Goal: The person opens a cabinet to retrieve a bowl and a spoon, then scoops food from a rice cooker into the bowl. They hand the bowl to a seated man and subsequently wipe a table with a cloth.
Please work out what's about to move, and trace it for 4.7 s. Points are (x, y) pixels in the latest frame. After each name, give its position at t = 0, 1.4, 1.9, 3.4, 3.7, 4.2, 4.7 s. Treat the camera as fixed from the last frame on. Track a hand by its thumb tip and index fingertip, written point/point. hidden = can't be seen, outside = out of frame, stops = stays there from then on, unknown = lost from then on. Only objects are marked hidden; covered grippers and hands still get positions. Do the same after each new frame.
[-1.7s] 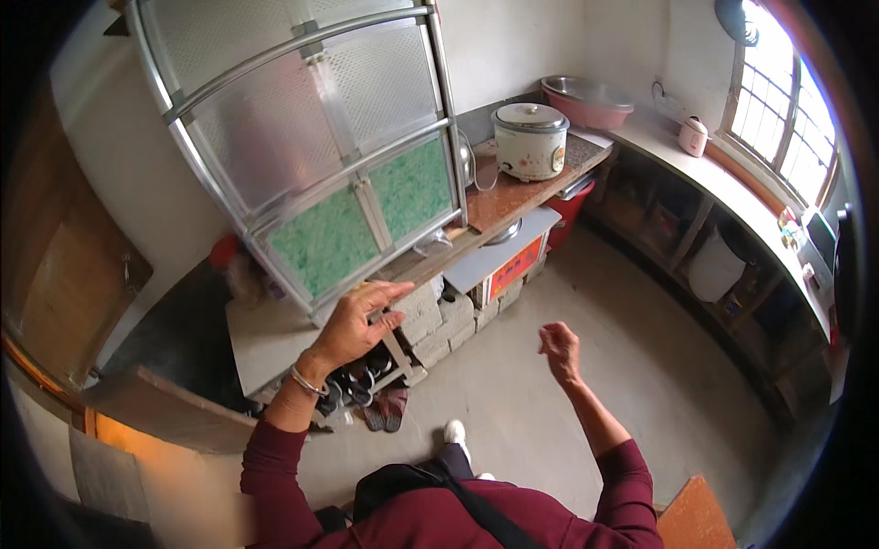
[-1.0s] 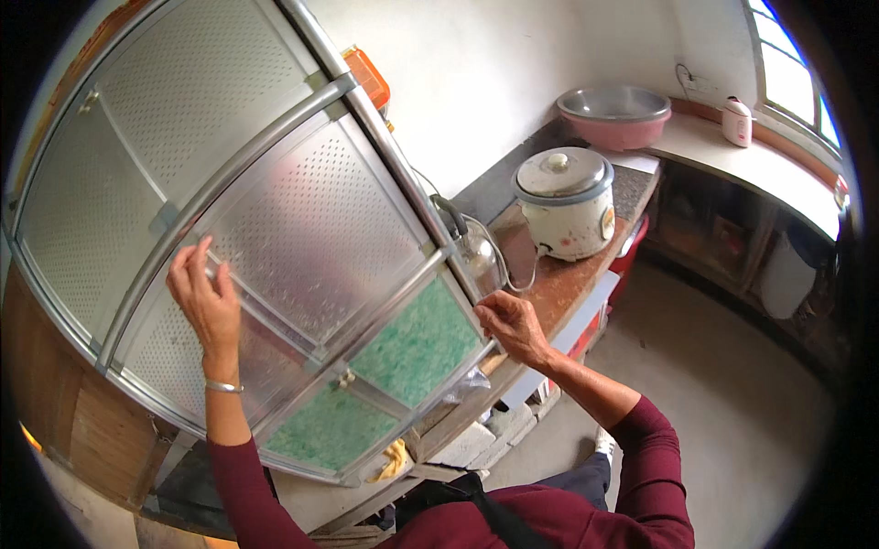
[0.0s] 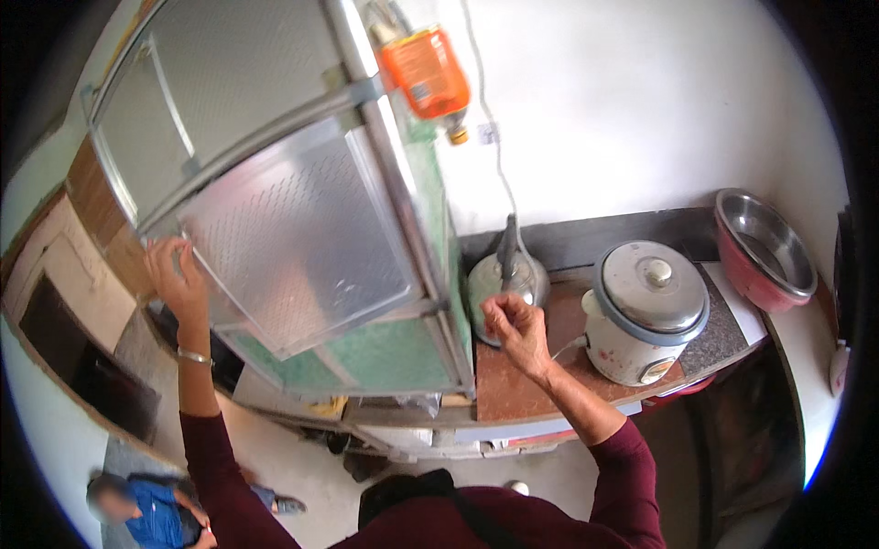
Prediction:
perforated metal cabinet door with latch: (295, 240) (464, 264) (499, 247) (509, 249) (408, 259) (334, 243) (334, 243)
long metal spoon: hidden hidden hidden (332, 205) (193, 327) (296, 385) (531, 381)
left hand: (185, 244)/(181, 242) (372, 198)/(377, 188) (411, 209)/(409, 182) (303, 171)/(299, 161) (152, 323)/(152, 316) (272, 345)/(276, 342) (485, 352)/(507, 353)
right hand: (488, 308)/(486, 312) (470, 455)/(470, 449) (488, 452)/(474, 442) (444, 457)/(421, 455) (339, 456)/(319, 430) (325, 442)/(306, 422) (534, 418)/(523, 428)

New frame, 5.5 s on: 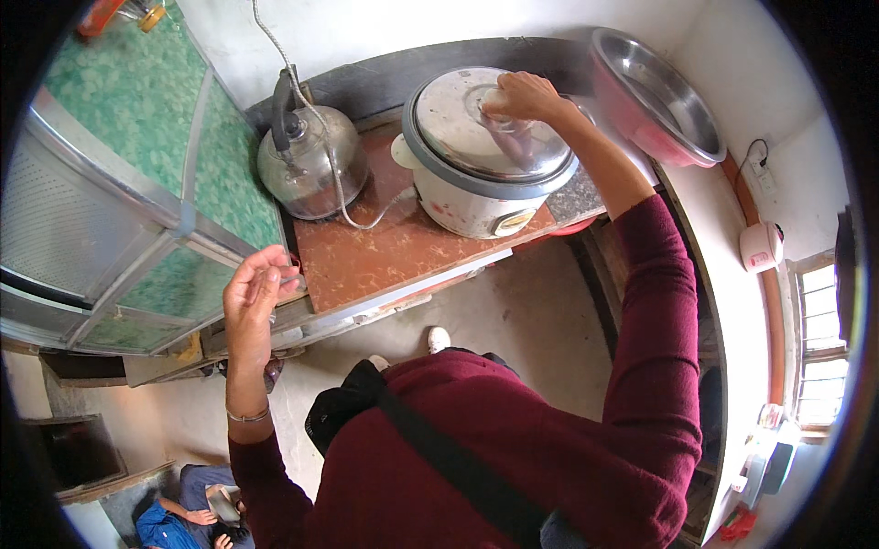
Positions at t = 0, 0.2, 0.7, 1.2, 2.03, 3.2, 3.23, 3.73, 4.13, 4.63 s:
long metal spoon: (533, 159) (567, 139) (617, 112) (621, 114) (622, 120) (636, 228) (639, 231) (655, 226) hidden hidden
round metal rice cooker lid: (490, 121) (494, 117) (539, 75) (547, 73) (563, 76) (671, 169) (672, 171) (627, 175) (592, 172) (582, 174)
left hand: (273, 269)/(280, 250) (271, 274)/(276, 255) (273, 278)/(280, 260) (277, 266)/(283, 250) (281, 260)/(288, 244) (331, 245)/(335, 233) (335, 243)/(340, 232) (397, 228)/(397, 219) (396, 263)/(391, 249) (394, 283)/(390, 269)
right hand: (489, 110)/(508, 95) (495, 99)/(514, 87) (548, 56)/(561, 74) (559, 51)/(558, 62) (581, 50)/(580, 67) (678, 186)/(664, 195) (679, 189)/(666, 199) (638, 168)/(642, 190) (592, 163)/(605, 164) (575, 163)/(589, 160)

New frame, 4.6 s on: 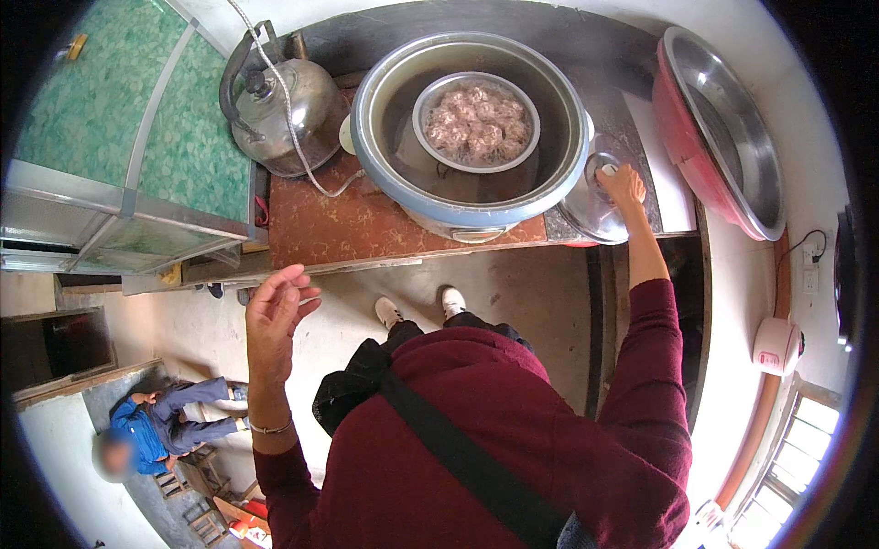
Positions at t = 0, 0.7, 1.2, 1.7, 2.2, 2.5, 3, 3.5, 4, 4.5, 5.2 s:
long metal spoon: hidden (678, 90) (557, 47) (486, 77) (495, 98) (509, 113) (504, 79) (488, 91) (523, 111) (485, 76) (488, 60)
right hand: (600, 173)/(620, 174) (699, 72)/(700, 68) (592, 29)/(578, 38) (509, 98)/(499, 79) (514, 104)/(515, 98) (521, 88)/(522, 99) (526, 67)/(525, 67) (513, 107)/(504, 95) (543, 74)/(536, 89) (516, 96)/(502, 80) (531, 76)/(519, 66)

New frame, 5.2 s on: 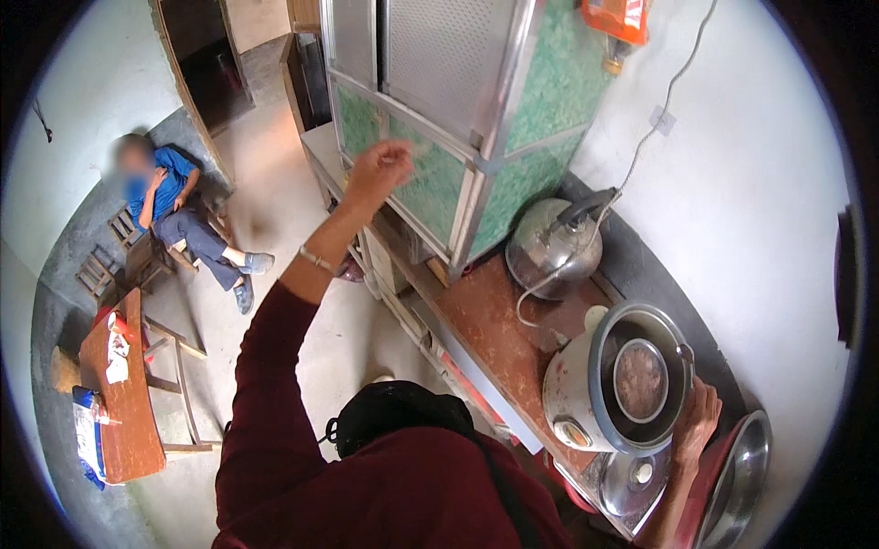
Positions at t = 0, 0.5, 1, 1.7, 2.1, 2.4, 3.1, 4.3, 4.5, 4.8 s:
perforated metal cabinet door: (352, 34) (357, 24) (283, 34) (377, 45) stops
long metal spoon: (688, 368) (689, 342) (681, 366) (690, 434) (701, 420) (696, 368) (668, 395) (668, 396) (657, 393) (663, 404)
white bowl: hidden hidden (357, 38) (406, 50) (377, 35) (331, 106) (301, 130) (485, 351) (504, 365) (533, 376)
left hand: (409, 159)/(410, 148) (389, 72)/(372, 32) (297, 82)/(281, 55) (409, 47)/(399, 51) (370, 47)/(371, 38) (315, 116)/(321, 110) (283, 127)/(293, 108) (455, 330)/(477, 335) (474, 344)/(492, 347) (502, 359)/(520, 348)
right hand: (694, 393)/(694, 383) (694, 374)/(698, 365) (684, 387)/(692, 381) (684, 467)/(695, 460) (699, 456)/(709, 450) (705, 429)/(710, 421) (682, 411)/(676, 410) (669, 401)/(669, 401) (668, 398)/(666, 398) (678, 407)/(670, 405)

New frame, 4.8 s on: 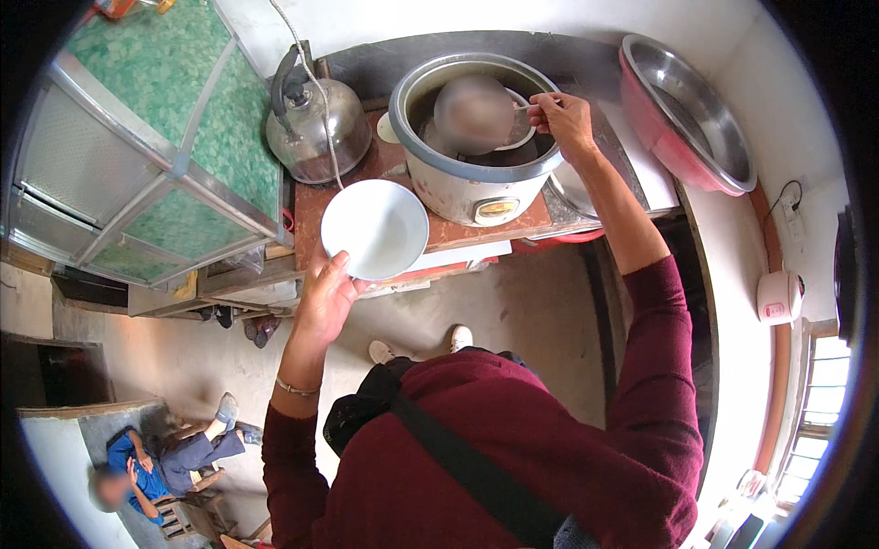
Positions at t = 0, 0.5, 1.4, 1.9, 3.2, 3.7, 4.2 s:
long metal spoon: (523, 108) (522, 87) (433, 168) (444, 202) (416, 196) (408, 192) (423, 221)
white bowl: (375, 229) (426, 176) (407, 194) (393, 203) (387, 208) (383, 216) (374, 226)
left hand: (339, 252)/(351, 224) (388, 193)/(396, 179) (377, 219)/(380, 197) (373, 232)/(358, 198) (367, 239)/(356, 203) (362, 247)/(352, 207) (354, 255)/(340, 212)
right hand: (538, 95)/(531, 102) (564, 73)/(551, 79) (495, 199)/(481, 176) (489, 179)/(480, 182) (478, 168)/(465, 173) (473, 228)/(452, 210) (471, 172)/(463, 188)

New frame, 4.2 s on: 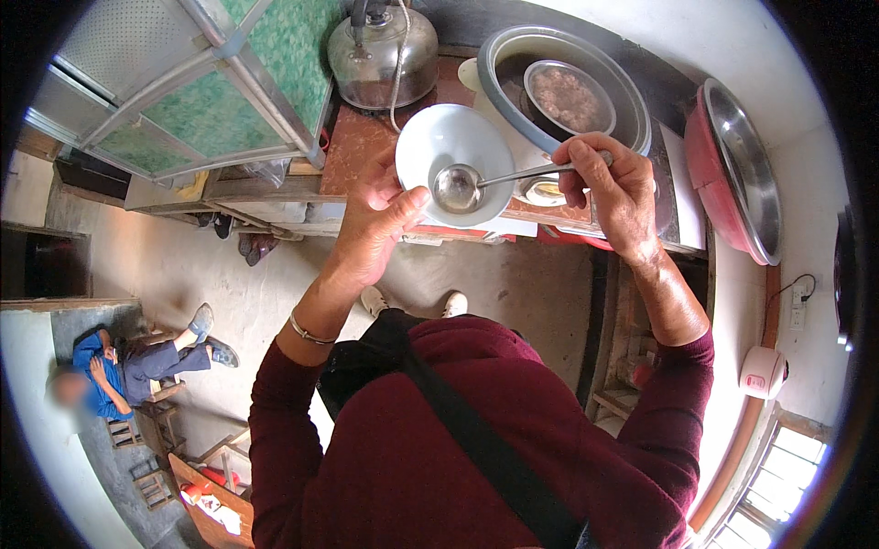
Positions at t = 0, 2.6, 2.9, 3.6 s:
long metal spoon: (508, 177) (629, 444) (637, 335) (634, 402)
white bowl: (455, 165) (513, 335) (505, 314) (520, 309)
left hand: (424, 189)/(411, 140) (373, 440)/(461, 236) (414, 349)/(444, 227) (424, 341)/(463, 226)
right hand: (578, 147)/(559, 159) (797, 288)/(811, 260) (806, 279)/(800, 287) unknown

